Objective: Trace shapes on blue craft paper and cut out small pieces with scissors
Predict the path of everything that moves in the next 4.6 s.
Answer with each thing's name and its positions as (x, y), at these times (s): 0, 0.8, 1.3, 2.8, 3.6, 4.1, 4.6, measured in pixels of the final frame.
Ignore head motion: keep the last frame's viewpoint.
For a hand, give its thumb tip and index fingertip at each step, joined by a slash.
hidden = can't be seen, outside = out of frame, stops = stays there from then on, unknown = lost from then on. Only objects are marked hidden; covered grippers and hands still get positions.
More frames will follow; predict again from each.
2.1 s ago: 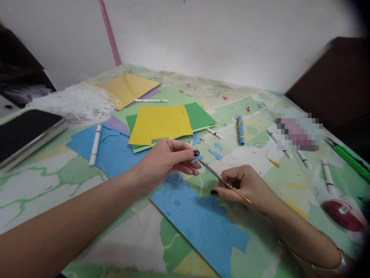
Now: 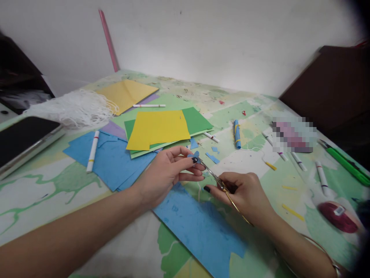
small blue paper star: (195, 156) (194, 154) (194, 156) (200, 165) stops
left hand: (198, 159)/(194, 157) (196, 157)/(193, 155) (197, 160)/(194, 157) (202, 169)/(205, 174) (204, 168)/(208, 175) (203, 170)/(206, 178) (200, 171)/(201, 177)

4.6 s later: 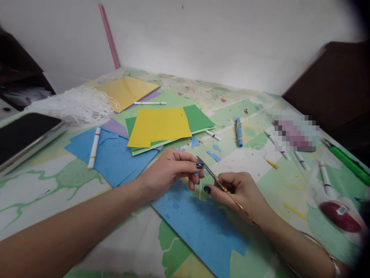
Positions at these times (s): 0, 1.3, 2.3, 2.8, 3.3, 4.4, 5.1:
gold-handled scissors: (220, 184) (221, 187) (225, 177) (224, 178) stops
small blue paper star: (199, 164) (194, 166) (197, 158) (194, 159) (196, 158) (195, 151) (198, 155)
left hand: (201, 169)/(203, 174) (195, 169)/(197, 172) (197, 162)/(205, 162) (194, 162)/(204, 155) (198, 158)/(202, 155) (197, 149)/(194, 149) (200, 152)/(194, 152)
right hand: (208, 188)/(229, 197) (209, 190)/(231, 197) (211, 182)/(230, 191) (210, 183)/(229, 192) (211, 184)/(231, 191) (212, 184)/(233, 194) (213, 179)/(227, 188)

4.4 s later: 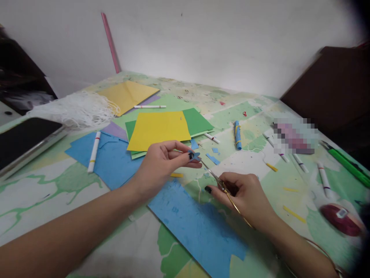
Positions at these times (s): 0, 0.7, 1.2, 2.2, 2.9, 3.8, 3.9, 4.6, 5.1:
small blue paper star: (194, 154) (196, 158) (197, 159) (198, 159) (197, 159) stops
left hand: (196, 153)/(193, 153) (198, 156)/(193, 155) (198, 157)/(193, 156) (198, 157)/(192, 157) (198, 159)/(194, 157) (198, 159)/(193, 157) stops
right hand: (211, 187)/(232, 198) (212, 183)/(226, 191) (213, 181)/(225, 190) (216, 180)/(227, 191) stops

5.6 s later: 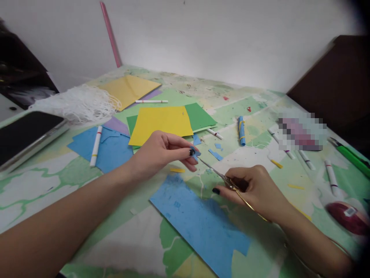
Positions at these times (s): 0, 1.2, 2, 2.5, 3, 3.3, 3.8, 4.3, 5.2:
gold-handled scissors: (230, 183) (228, 194) (228, 195) (228, 195) (229, 194) (229, 195) (230, 195) (232, 190) (234, 172)
small blue paper star: (195, 153) (195, 169) (195, 170) (195, 170) (196, 169) (196, 170) (196, 170) (194, 156) (214, 175)
left hand: (195, 152)/(199, 153) (200, 163)/(201, 172) (200, 165)/(200, 173) (201, 164)/(202, 173) (202, 162)/(202, 172) (202, 163)/(203, 171) (202, 163)/(202, 172) (199, 151)/(199, 158) (214, 173)/(212, 173)
right hand: (217, 187)/(239, 196) (212, 205)/(232, 209) (214, 214)/(233, 208) (213, 214)/(235, 207) (214, 215)/(234, 207) (215, 215)/(236, 207) (215, 216)/(234, 208) (217, 200)/(233, 199) (216, 175)/(216, 179)

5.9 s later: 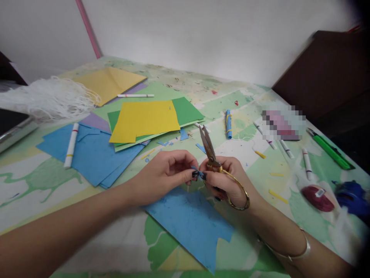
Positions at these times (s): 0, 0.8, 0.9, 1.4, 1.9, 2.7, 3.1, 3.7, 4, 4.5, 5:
gold-handled scissors: (215, 165) (216, 162) (211, 164) (210, 176) (213, 179) (216, 183) (222, 180) (219, 185) (218, 185) stops
small blue paper star: (198, 174) (191, 154) (190, 154) (182, 147) (180, 154) (178, 154) (180, 156) (182, 157) stops
left hand: (198, 173)/(199, 174) (191, 155)/(189, 152) (191, 155)/(187, 154) (184, 149)/(177, 149) (177, 156)/(176, 152) (175, 157)/(179, 159) (177, 160)/(177, 154) (180, 160)/(179, 157) (180, 161)/(181, 158) (180, 163)/(180, 158) (180, 164)/(181, 159)
right hand: (203, 177)/(204, 179) (201, 167)/(203, 171) (199, 170)/(204, 175) (197, 176)/(215, 185) (201, 193)/(218, 193) (204, 202)/(220, 199) (210, 198)/(230, 198) (207, 204)/(227, 200) stops

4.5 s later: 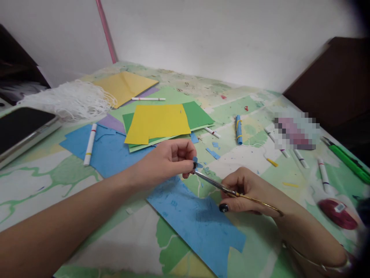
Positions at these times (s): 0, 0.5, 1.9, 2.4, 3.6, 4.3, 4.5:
right hand: (219, 211)/(240, 206) (218, 212)/(240, 208) (219, 213)/(241, 205) (219, 212)/(242, 205) (220, 207)/(236, 207) (219, 204)/(237, 205) (217, 204)/(237, 205)

